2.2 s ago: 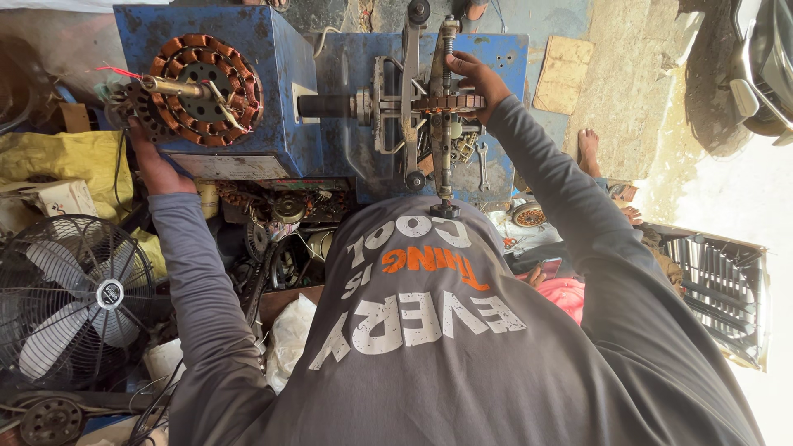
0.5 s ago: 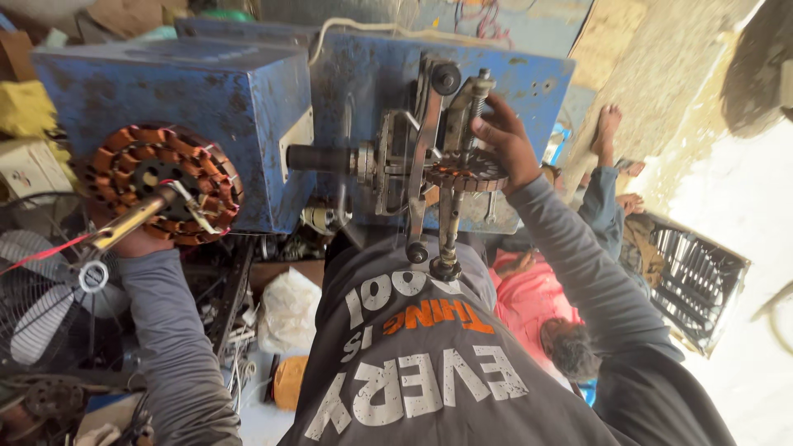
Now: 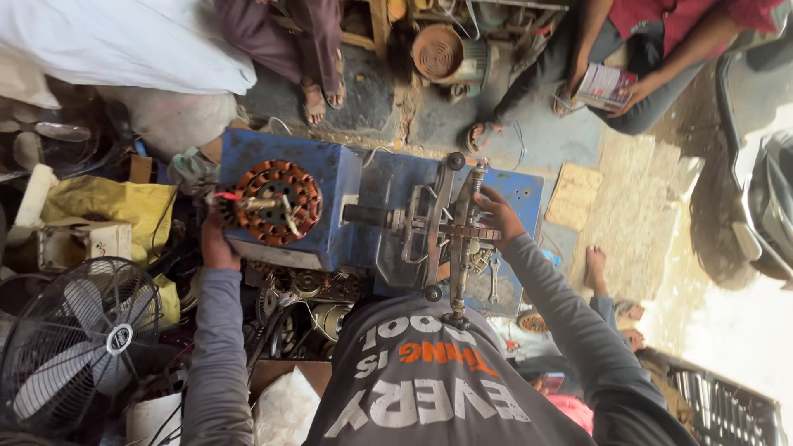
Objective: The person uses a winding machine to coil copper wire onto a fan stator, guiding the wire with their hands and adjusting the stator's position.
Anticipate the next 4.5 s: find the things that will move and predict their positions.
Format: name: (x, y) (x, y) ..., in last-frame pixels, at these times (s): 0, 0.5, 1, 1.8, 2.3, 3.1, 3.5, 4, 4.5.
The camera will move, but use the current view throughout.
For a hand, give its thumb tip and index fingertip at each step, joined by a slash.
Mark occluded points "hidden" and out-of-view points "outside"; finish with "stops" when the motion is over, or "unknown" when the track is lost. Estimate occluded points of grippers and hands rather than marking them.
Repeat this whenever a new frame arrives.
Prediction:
fan stator with partial copper winding: (471, 232) (472, 220) (474, 208) stops
left hand: (212, 211)/(229, 202) (213, 194)/(231, 188) (209, 183)/(229, 177) stops
right hand: (478, 197)/(478, 188) (479, 186)/(480, 180) (481, 175)/(482, 167) stops

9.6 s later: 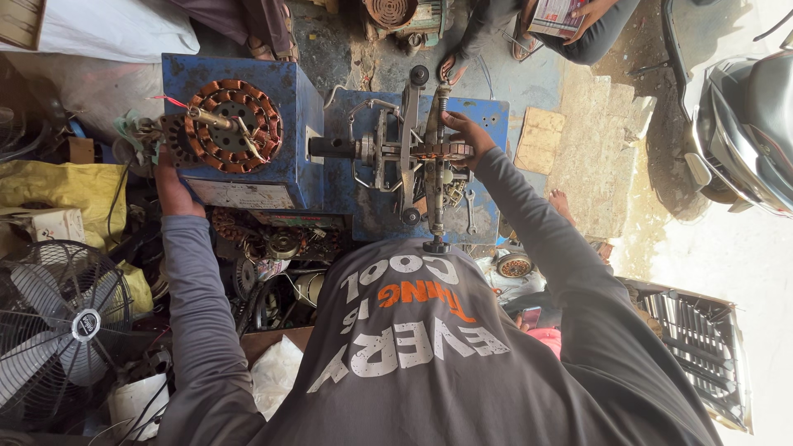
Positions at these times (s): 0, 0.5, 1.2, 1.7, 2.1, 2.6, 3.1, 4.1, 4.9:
fan stator with partial copper winding: (442, 150) (447, 147) (465, 153) (467, 155) (465, 154) (458, 158) (459, 152) (468, 159) (467, 150)
left hand: (162, 151)/(180, 139) (333, 193)/(319, 175) (443, 145)/(448, 132) (435, 168)/(438, 154) (459, 170)/(448, 171) (458, 168)/(445, 172) (441, 173)/(440, 173) (455, 123)/(450, 122) (442, 117)/(434, 116)
right hand: (447, 111)/(445, 113) (441, 159)/(471, 132) (468, 170)/(483, 144) (473, 166)/(481, 145) (467, 162)/(479, 142) (472, 161)/(470, 140) (463, 176)/(462, 160) (502, 167)/(492, 159) (474, 158)/(485, 152)

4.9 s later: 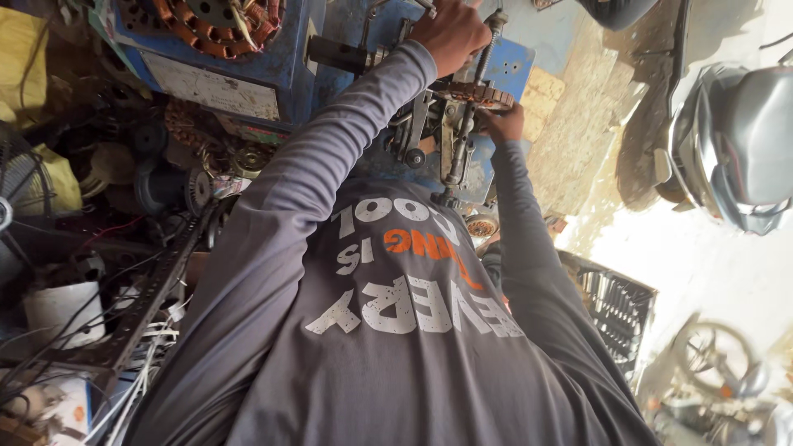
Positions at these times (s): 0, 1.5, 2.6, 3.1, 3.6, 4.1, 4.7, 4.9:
fan stator with partial copper winding: (473, 95) (457, 95) (474, 82) (473, 87) (471, 89) (469, 84) stops
left hand: (467, 48)/(461, 43) (76, 54)/(56, 40) (45, 62)/(13, 49) (89, 6)/outside (95, 0)/outside (129, 10)/outside (126, 11)/outside (126, 11)/(123, 5)
right hand: (481, 106)/(493, 102) (473, 94)/(458, 89) (560, 44)/(531, 43) (530, 43)/(502, 58) (518, 41)/(497, 60) (515, 37)/(494, 54) stops

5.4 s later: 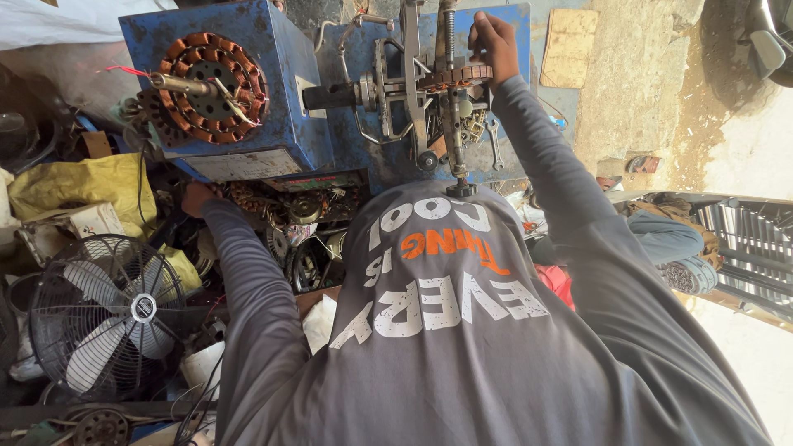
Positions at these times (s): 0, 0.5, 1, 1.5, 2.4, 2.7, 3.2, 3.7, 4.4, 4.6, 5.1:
left hand: (187, 178)/(203, 178) (306, 192)/(315, 194) (337, 194)/(351, 198) (200, 204)/(203, 193) (146, 142)/(154, 118) (146, 143)/(156, 121) (143, 140)/(153, 117) (147, 142)/(156, 120) stops
right hand: (480, 14)/(475, 38) (449, 56)/(441, 47) (451, 47)/(443, 55) (444, 60)/(450, 34) (443, 50)/(451, 35) (487, 23)/(487, 20) (442, 93)/(464, 38) (465, 27)/(453, 41) (439, 62)/(440, 42) stops

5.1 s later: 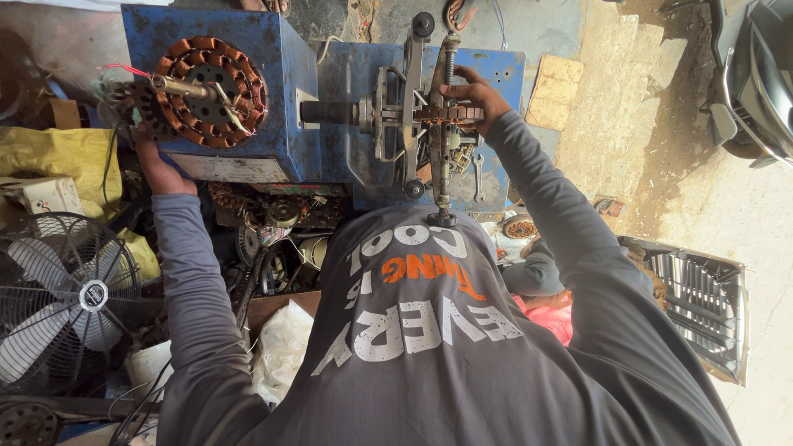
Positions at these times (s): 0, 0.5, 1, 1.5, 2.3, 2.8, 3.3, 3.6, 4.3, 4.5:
left hand: (141, 132)/(149, 110) (146, 135)/(156, 118) (154, 138)/(166, 123) (150, 137)/(166, 121) (152, 136)/(156, 120) (157, 133)/(164, 118) (158, 134)/(165, 120) (164, 133)/(181, 125) (153, 133)/(162, 120) (152, 134)/(168, 122)

